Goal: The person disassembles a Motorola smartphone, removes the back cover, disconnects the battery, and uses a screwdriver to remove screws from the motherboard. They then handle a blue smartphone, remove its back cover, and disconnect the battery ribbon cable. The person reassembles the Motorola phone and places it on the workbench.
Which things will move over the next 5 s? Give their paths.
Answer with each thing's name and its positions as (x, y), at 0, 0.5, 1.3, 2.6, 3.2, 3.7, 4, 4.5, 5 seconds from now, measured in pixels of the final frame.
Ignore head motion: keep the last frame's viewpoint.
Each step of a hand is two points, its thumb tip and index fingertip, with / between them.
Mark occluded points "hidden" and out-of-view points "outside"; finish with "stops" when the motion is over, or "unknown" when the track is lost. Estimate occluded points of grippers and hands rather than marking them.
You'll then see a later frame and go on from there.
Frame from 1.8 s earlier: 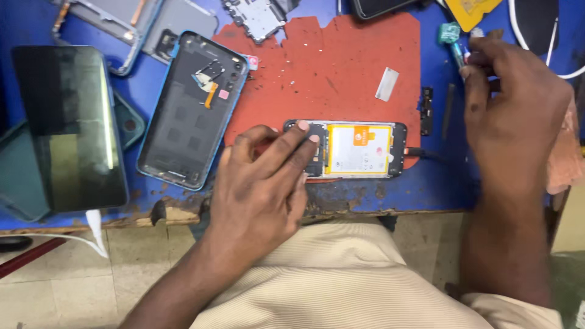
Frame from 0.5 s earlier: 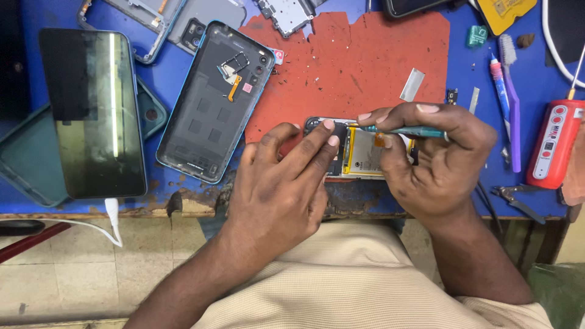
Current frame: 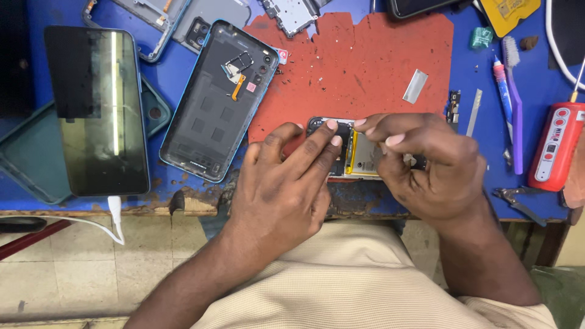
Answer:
teal precision screwdriver: (402, 135) (383, 125) (375, 126) (377, 130) (337, 129) (337, 127) (337, 125) (375, 126) (371, 174)
left hand: (320, 183)/(334, 139) (322, 182)/(331, 143) (324, 186)/(329, 154) (324, 186)/(328, 158) (323, 186)/(330, 154) (325, 187)/(330, 151) (324, 189)/(330, 151) (307, 183)/(310, 135) (308, 183)/(309, 135)
right hand: (376, 139)/(400, 130) (371, 136)/(395, 117) (372, 133)/(398, 115) (349, 128)/(381, 115) (338, 143)/(353, 123) (328, 136)/(343, 114) (332, 132)/(351, 113) (346, 138)/(384, 107) (340, 171)/(369, 161)

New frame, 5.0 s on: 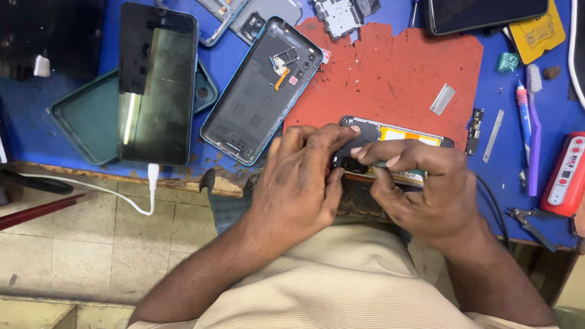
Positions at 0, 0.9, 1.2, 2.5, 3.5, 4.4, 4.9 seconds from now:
teal precision screwdriver: (402, 168) (369, 158) (362, 161) (376, 177) hidden (355, 168) (425, 189)
right hand: (371, 166)/(403, 155) (362, 171)/(375, 151) (362, 180)/(373, 168) (358, 184)/(380, 177) (348, 194)/(356, 181) (357, 184)/(373, 166) (397, 186)/(436, 179)

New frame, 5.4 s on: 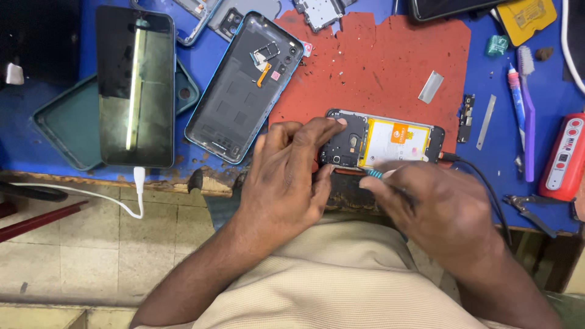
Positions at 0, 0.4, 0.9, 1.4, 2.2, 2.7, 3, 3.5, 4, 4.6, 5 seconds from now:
opened smartphone with yellow-edged battery: (384, 143) (381, 144) (381, 144) (379, 143) (377, 143) (375, 144) (374, 144) (375, 142) (372, 142) (366, 149) (362, 149)
teal precision screwdriver: (378, 174) (378, 180) (374, 175) (378, 182) (448, 157) (443, 156) (411, 160) (378, 172) (348, 167) (386, 135) (359, 133)
left hand: (326, 174)/(334, 121) (325, 174)/(331, 121) (324, 173)/(333, 119) (323, 173)/(329, 121) (323, 171)/(333, 121) (328, 190)/(346, 175) (309, 185)/(326, 166) (303, 190)/(314, 168) stops
right hand: (369, 190)/(399, 181) (368, 187)/(393, 187) (369, 185)/(387, 178) (372, 187)/(392, 180) (427, 157)/(478, 143) (419, 150)/(476, 146) (388, 157)/(431, 143) (350, 165)/(377, 151) (352, 173)/(359, 162) (360, 136)/(394, 118) (355, 145)/(370, 125)

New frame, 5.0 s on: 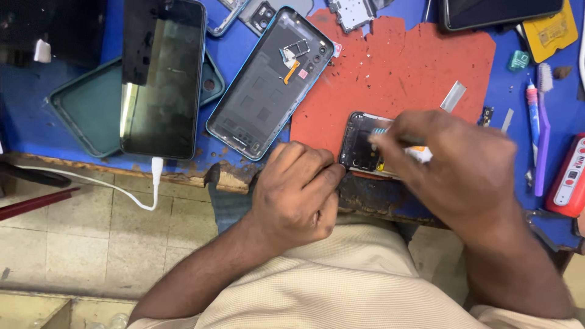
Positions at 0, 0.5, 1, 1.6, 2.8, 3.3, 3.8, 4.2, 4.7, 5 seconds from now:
opened smartphone with yellow-edged battery: (388, 149) (386, 149) (386, 149) (371, 150) (389, 145) (389, 145) (389, 145) (396, 149) (399, 148) (400, 144)
teal precision screwdriver: (384, 133) (391, 131) (396, 129) (376, 75) (416, 150) (413, 161) (404, 163) (453, 141) (424, 152) (392, 145)
left hand: (327, 188)/(338, 168) (326, 187)/(337, 167) (326, 187)/(338, 168) (329, 187)/(340, 167) (341, 157)/(336, 145) (338, 160)/(333, 152) (336, 161)/(335, 154) (356, 181)/(363, 138) (354, 179)/(361, 143) (354, 177)/(360, 142)
right hand: (377, 145)/(397, 126) (373, 138)/(395, 115) (373, 137)/(399, 112) (348, 82)/(383, 48) (395, 152)/(448, 137) (396, 163)/(444, 149) (386, 162)/(429, 147) (434, 141)/(488, 129) (408, 152)/(447, 144) (395, 157)/(426, 149)

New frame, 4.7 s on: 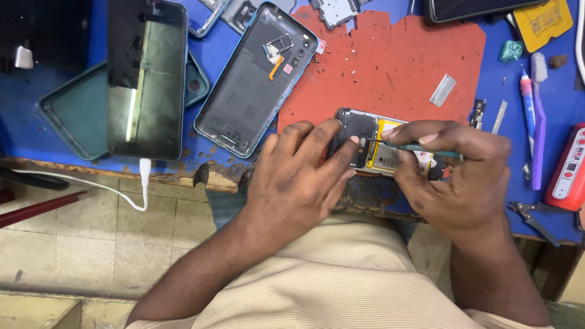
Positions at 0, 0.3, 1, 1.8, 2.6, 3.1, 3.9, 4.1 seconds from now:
opened smartphone with yellow-edged battery: (389, 145) (390, 141) (396, 145) (396, 152) (424, 136) (395, 138) (404, 159) (401, 147)
teal precision screwdriver: (416, 149) (385, 143) (413, 142) (493, 86) (480, 85) stops
black charging cable: (497, 229) (497, 229) (497, 229) (497, 229) hidden hidden hidden (457, 246)
left hand: (347, 177)/(352, 141) (347, 175)/(351, 140) (335, 169)/(345, 146) (354, 179)/(361, 115) (399, 140)/(367, 75) (424, 195)/(394, 99) (425, 210)/(405, 120) (431, 196)/(400, 119)
right hand: (401, 149)/(438, 140) (388, 155)/(417, 146) (391, 144)/(421, 126) (451, 90)/(481, 67) (445, 150)/(461, 132) (445, 208)/(438, 168) (441, 193)/(445, 192) (454, 177)/(449, 156)

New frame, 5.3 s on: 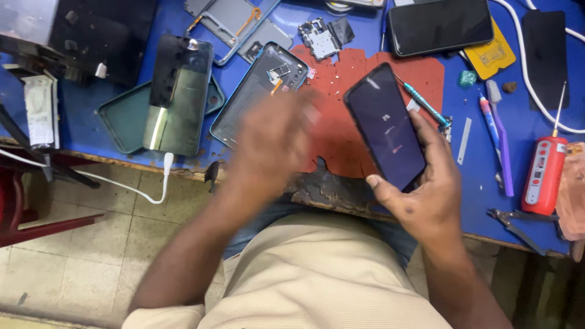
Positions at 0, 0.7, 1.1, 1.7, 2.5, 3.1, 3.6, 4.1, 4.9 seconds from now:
opened smartphone with yellow-edged battery: (388, 128) (407, 128) (417, 133) (439, 122) (357, 129) (366, 171) (370, 164) (366, 161) (368, 168)
blue phone back cover: (256, 93) (256, 93) (270, 92) (295, 84) (346, 121) (365, 161) (371, 170) (367, 167) (368, 173)
left hand: (302, 121)/(317, 96) (311, 123)/(306, 116) (271, 113)/(244, 66) (287, 88)/(278, 53) (340, 142)/(340, 106) (336, 161)/(342, 141) (342, 174)/(342, 157) (321, 173)/(327, 143) (324, 183)/(335, 157)
right hand: (369, 176)/(414, 113) (383, 177)/(435, 116) (396, 182)/(442, 124) (434, 183)/(452, 117) (354, 183)/(367, 140) (388, 179)/(399, 159) (395, 183)/(407, 162) (421, 163)/(428, 155) (405, 181)/(420, 158)

